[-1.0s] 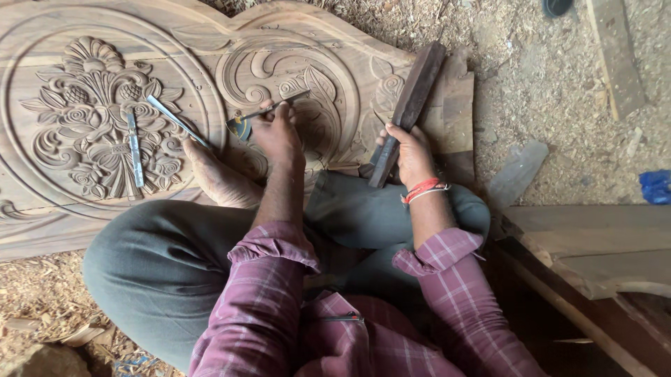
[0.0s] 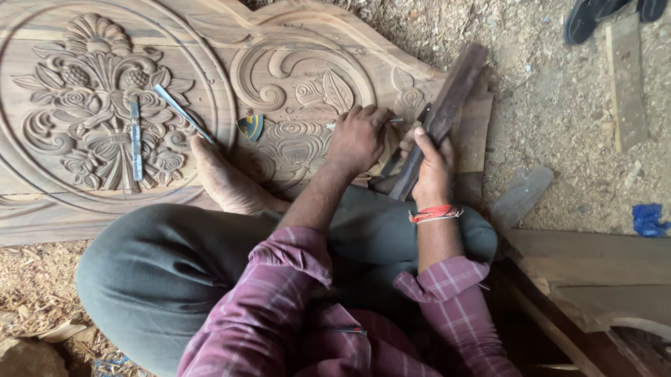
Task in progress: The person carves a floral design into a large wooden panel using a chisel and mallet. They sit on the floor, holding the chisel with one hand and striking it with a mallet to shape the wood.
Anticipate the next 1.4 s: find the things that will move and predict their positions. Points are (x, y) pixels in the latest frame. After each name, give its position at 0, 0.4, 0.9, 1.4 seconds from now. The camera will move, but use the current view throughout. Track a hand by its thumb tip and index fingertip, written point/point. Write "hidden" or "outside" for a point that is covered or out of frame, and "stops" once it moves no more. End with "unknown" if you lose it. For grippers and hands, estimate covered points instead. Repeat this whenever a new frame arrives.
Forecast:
thin metal chisel: (365, 123) (382, 131) (375, 118) (376, 113)
left hand: (387, 129)/(387, 116) (396, 141)/(398, 116) (377, 125)/(378, 114) (378, 124)/(379, 112)

